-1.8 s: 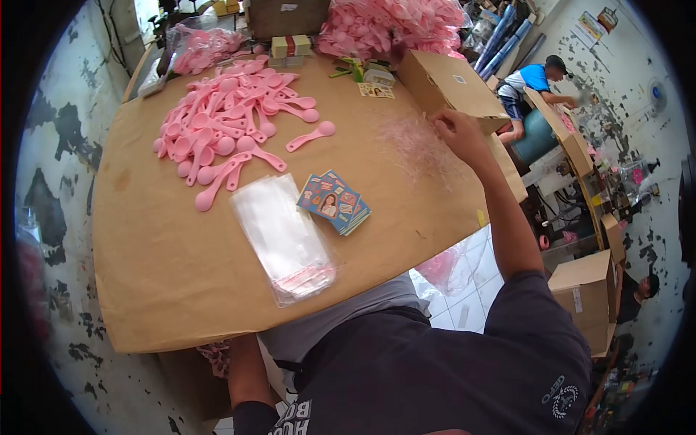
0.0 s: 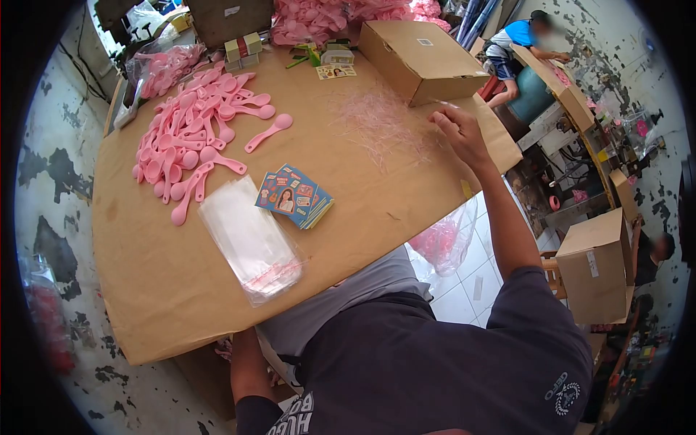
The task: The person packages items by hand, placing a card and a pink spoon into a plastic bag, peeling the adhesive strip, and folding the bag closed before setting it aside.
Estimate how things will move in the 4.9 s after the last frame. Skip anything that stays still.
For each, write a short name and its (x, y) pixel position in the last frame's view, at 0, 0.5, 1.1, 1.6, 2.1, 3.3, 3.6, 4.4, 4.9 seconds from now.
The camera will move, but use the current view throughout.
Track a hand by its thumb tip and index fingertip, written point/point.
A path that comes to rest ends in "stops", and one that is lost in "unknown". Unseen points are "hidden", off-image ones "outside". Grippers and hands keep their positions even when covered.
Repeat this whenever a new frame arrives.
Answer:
pile of thin pink peeled adhesive strips: (381, 123) (381, 123) (381, 123) (381, 123) (380, 127) (396, 141) (391, 139) (391, 144) (406, 168)
right hand: (437, 118)/(433, 112) (435, 130)/(421, 118) (430, 131)/(418, 113) (410, 134)/(401, 110) (338, 91)/(344, 75) (374, 119)/(362, 98) (357, 99)/(365, 86) (346, 127)/(336, 110) (411, 175)/(400, 153)

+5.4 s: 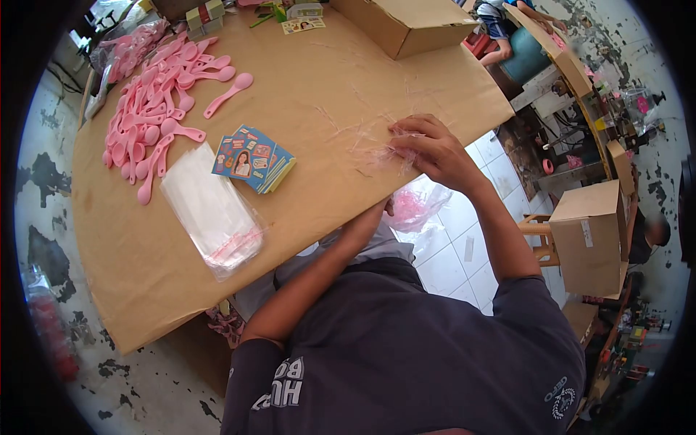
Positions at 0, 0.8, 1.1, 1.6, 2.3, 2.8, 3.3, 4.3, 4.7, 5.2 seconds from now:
pile of thin pink peeled adhesive strips: (394, 152) (413, 198) hidden hidden hidden hidden hidden hidden hidden hidden
left hand: (390, 184)/(392, 188) (399, 191)/(401, 187) stops
right hand: (408, 152)/(396, 141) (429, 208)/(417, 190) (433, 198)/(423, 179) (455, 152)/(457, 138) (373, 102)/(371, 81) (324, 60)/(323, 36) (321, 145)/(299, 138) (399, 192)/(388, 188) (426, 211)/(416, 202) (417, 157)/(411, 135)

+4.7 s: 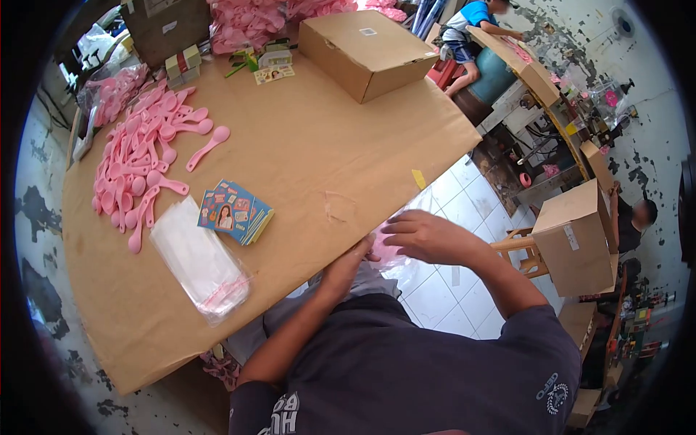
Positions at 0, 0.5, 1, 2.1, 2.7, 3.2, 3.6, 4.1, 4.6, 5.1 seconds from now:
left hand: (368, 233)/(369, 229) (372, 235)/(371, 231) (370, 229)/(371, 229) (370, 235)/(369, 231) (374, 237)/(371, 234) (374, 237)/(371, 233) (377, 240)/(370, 232) (397, 268)/(406, 252) (475, 273)/(491, 240) (424, 160)/(443, 123)
right hand: (400, 248)/(390, 240) (385, 199)/(377, 180) (395, 239)/(381, 214) (406, 247)/(399, 233) (435, 175)/(436, 169) (423, 198)/(420, 190) (429, 195)/(427, 190) (446, 169)/(442, 165) (433, 229)/(426, 198) (488, 276)/(482, 182)

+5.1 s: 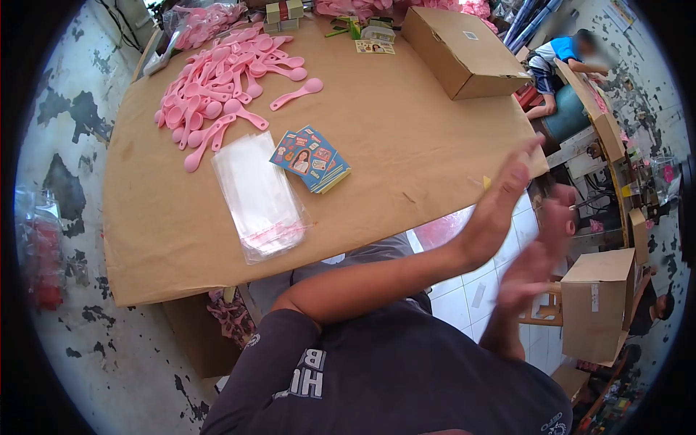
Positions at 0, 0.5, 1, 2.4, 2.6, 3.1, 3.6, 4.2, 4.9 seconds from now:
left hand: (519, 161)/(535, 137) (519, 231)/(524, 202) (480, 192)/(514, 198) (159, 154)/(153, 136) (147, 116)/(139, 113) (154, 78)/(165, 76) (159, 77)/(172, 75) stops
right hand: (541, 284)/(553, 201) (585, 222)/(574, 189) (541, 222)/(494, 225) (268, 72)/(278, 33) (245, 56)/(260, 23) (262, 25)/(260, 21) (260, 21)/(255, 28) (243, 14)/(239, 18) (233, 24)/(228, 32)

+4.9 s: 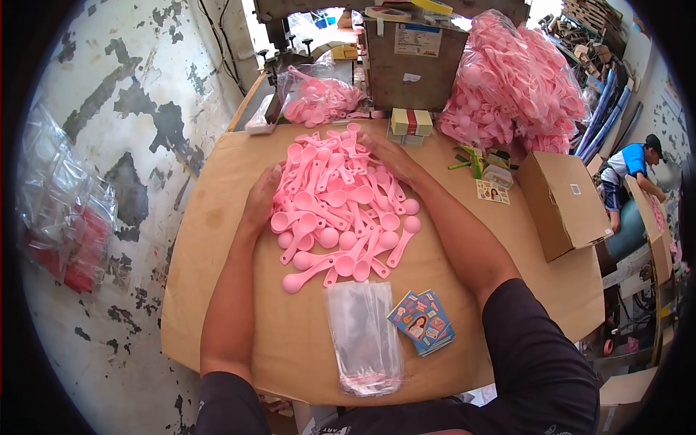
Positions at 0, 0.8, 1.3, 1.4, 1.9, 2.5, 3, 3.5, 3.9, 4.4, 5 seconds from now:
pile of pink plastic spoons: (339, 201) (337, 205) (337, 204) (337, 205) (343, 202) (346, 208) (355, 207) (350, 211) (350, 216) (356, 213) (350, 215)
right hand: (364, 133)/(353, 133) (372, 124)/(359, 128) (373, 124)/(358, 131) (377, 122)/(361, 129) (360, 124)/(358, 126) (301, 147)/(307, 139) (364, 151)/(371, 151) (300, 155)/(310, 145) (326, 136)/(331, 138) (391, 141)/(392, 146) (436, 160)/(439, 146)

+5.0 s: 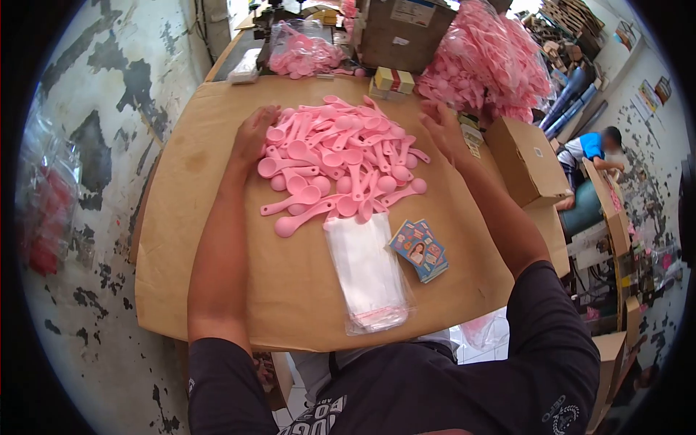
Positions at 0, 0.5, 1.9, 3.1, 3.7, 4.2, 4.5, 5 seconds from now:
left hand: (271, 102)/(279, 105) (264, 102)/(275, 104) (232, 102)/(234, 95) (472, 384)/(476, 350) (473, 383)/(471, 359) (472, 382)/(469, 359) (455, 389)/(451, 365) (459, 399)/(454, 372)
right hand: (421, 111)/(422, 101) (608, 186)/(586, 167) (516, 295)/(523, 311) (470, 423)/(451, 396) (477, 429)/(461, 399) (477, 428)/(458, 399) (461, 428)/(453, 393) (459, 431)/(429, 400)

